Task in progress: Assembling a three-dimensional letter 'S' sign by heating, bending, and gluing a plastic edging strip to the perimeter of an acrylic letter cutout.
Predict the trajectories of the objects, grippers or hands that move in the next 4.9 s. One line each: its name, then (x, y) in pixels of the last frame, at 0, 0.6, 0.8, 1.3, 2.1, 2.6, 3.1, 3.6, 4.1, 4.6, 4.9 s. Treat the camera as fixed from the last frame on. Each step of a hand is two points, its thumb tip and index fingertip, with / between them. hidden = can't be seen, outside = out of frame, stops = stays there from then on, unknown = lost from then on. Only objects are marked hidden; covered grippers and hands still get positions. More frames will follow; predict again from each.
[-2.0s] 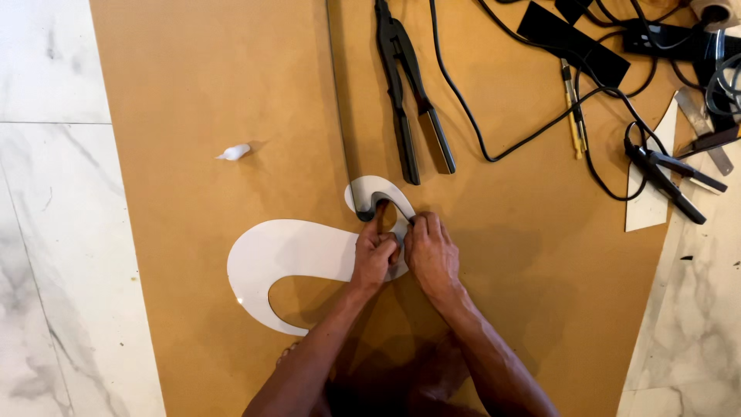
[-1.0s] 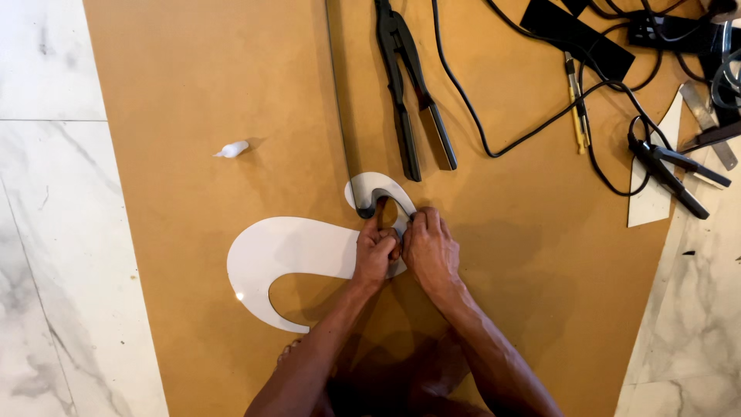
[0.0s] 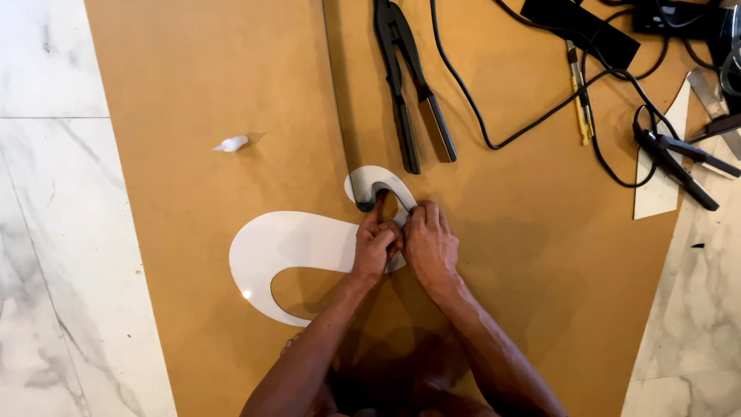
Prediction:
long dark plastic edging strip: (366, 205) (365, 206) (365, 205) (365, 206) (364, 205) (364, 208) (405, 203) (403, 207) (392, 199) (366, 209) (365, 207)
left hand: (395, 236)/(385, 191) (396, 234)/(385, 191) (396, 233)/(385, 191) (396, 233)/(386, 192) (396, 234)/(385, 191) (391, 239)/(388, 225) (373, 174)/(394, 141) (373, 176)/(393, 149) (365, 185)/(384, 168) (367, 242)/(331, 223) (402, 263)/(370, 225)

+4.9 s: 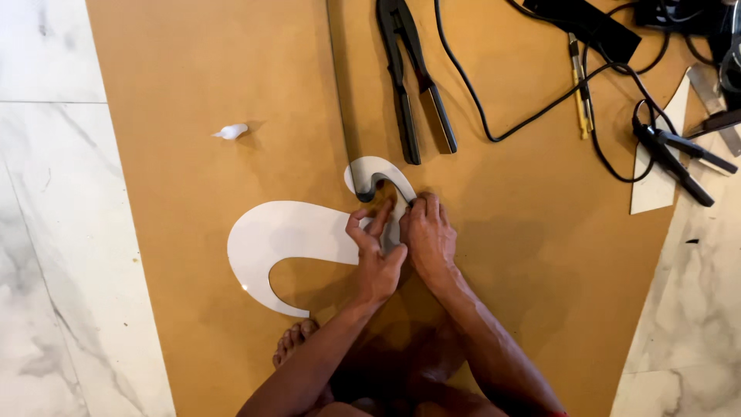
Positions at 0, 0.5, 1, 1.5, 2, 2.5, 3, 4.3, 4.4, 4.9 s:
white acrylic letter S cutout: (324, 233) (324, 233) (324, 233) (324, 233) (324, 233) (324, 233) (333, 239) (359, 252) (362, 251) (363, 248)
left hand: (402, 250)/(371, 211) (403, 230)/(367, 196) (401, 224)/(365, 194) (397, 221)/(356, 192) (396, 220)/(355, 189) (368, 249)/(360, 225) (342, 250)/(304, 216) (374, 272)/(318, 241) (355, 271)/(313, 234) (334, 254)/(315, 225)
right hand: (409, 214)/(416, 211) (406, 211)/(415, 208) (407, 212)/(415, 206) (407, 212)/(415, 207) (406, 211)/(415, 204) (409, 214)/(417, 208) (410, 215)/(417, 211) (424, 194)/(430, 188) (426, 195)/(432, 191) (429, 197)/(432, 195)

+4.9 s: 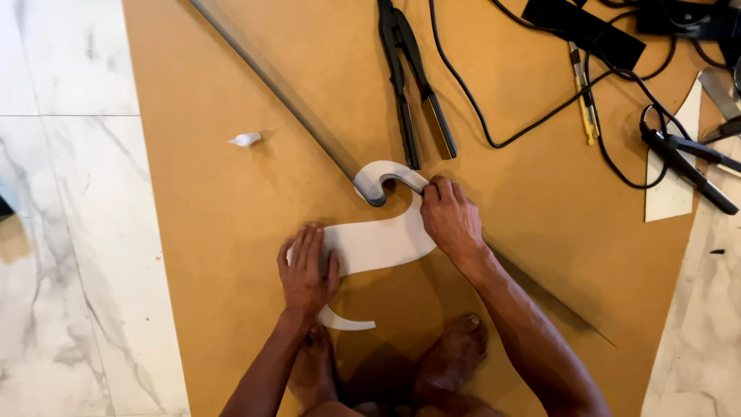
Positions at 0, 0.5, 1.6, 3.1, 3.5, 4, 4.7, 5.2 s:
white acrylic letter S cutout: (365, 247) (372, 216) stops
long dark plastic edging strip: (377, 200) (381, 194) (389, 178) (390, 178) (390, 179) (382, 194) (396, 180) (381, 184)
left hand: (339, 253)/(320, 224) (387, 220)/(379, 155) (387, 227)/(386, 183) (385, 229)/(386, 184) (381, 228)/(384, 183) (376, 221)/(379, 185) (386, 214)/(388, 171) (391, 225)/(394, 174)

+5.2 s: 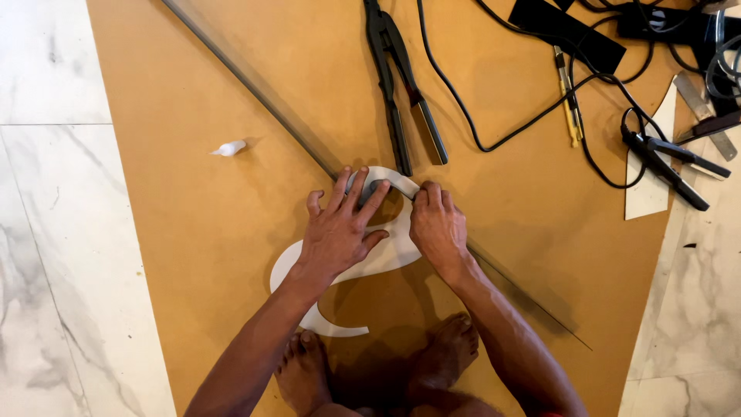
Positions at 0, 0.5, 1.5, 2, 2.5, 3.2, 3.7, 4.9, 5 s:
long dark plastic edging strip: (373, 191) (373, 191) (385, 181) (385, 179) (383, 181) (370, 209) stops
small white glue bottle: (230, 148) (230, 148) (230, 148) (230, 148) (230, 148) (230, 148) (230, 148) (233, 154) (246, 153)
left hand: (384, 233)/(386, 183) (388, 233)/(393, 187) (385, 189)/(390, 173) (382, 189)/(384, 169) (379, 189)/(382, 169) (336, 207)/(338, 193) (273, 211)/(273, 206) (246, 151)/(234, 141) (252, 147)/(241, 135)

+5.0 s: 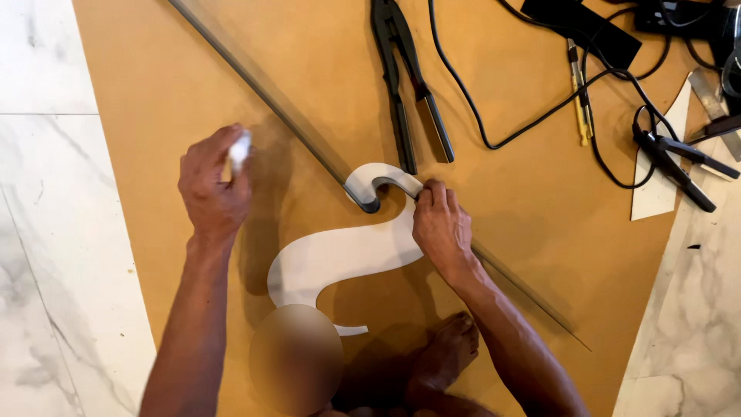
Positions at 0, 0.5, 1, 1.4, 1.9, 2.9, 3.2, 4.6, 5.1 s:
long dark plastic edging strip: (372, 205) (371, 206) (370, 205) (370, 206) (370, 206) (371, 206) (371, 205) (396, 183) (393, 181)
small white glue bottle: (240, 149) (346, 142) (350, 143) hidden hidden (352, 143) (258, 170) (261, 183) (261, 183)
left hand: (246, 143)/(233, 130) (332, 127)/(337, 128) (346, 130)/(343, 133) (354, 138)/(350, 141) (357, 142)/(350, 148) (340, 143)/(344, 137) (278, 171)/(265, 159) (390, 180)/(387, 175) (388, 179)/(384, 177)

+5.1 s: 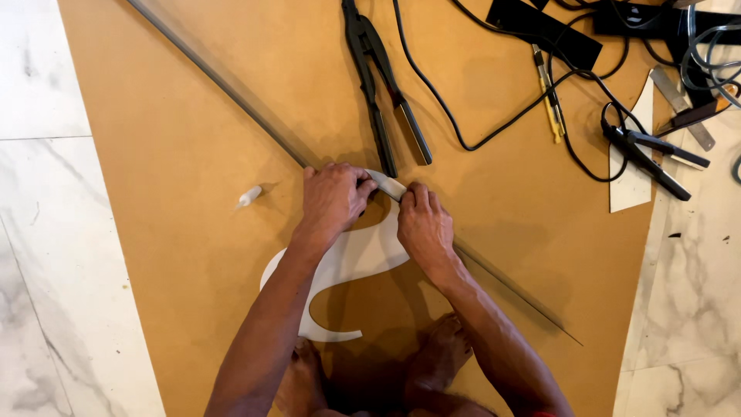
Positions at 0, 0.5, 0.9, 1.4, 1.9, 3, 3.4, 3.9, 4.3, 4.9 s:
left hand: (371, 186)/(368, 184) (368, 183)/(366, 184) (360, 189)/(362, 189) (360, 188)/(361, 188) (361, 189)/(360, 190) (359, 187)/(359, 187) (370, 197)/(373, 188) (375, 193)/(380, 189) stops

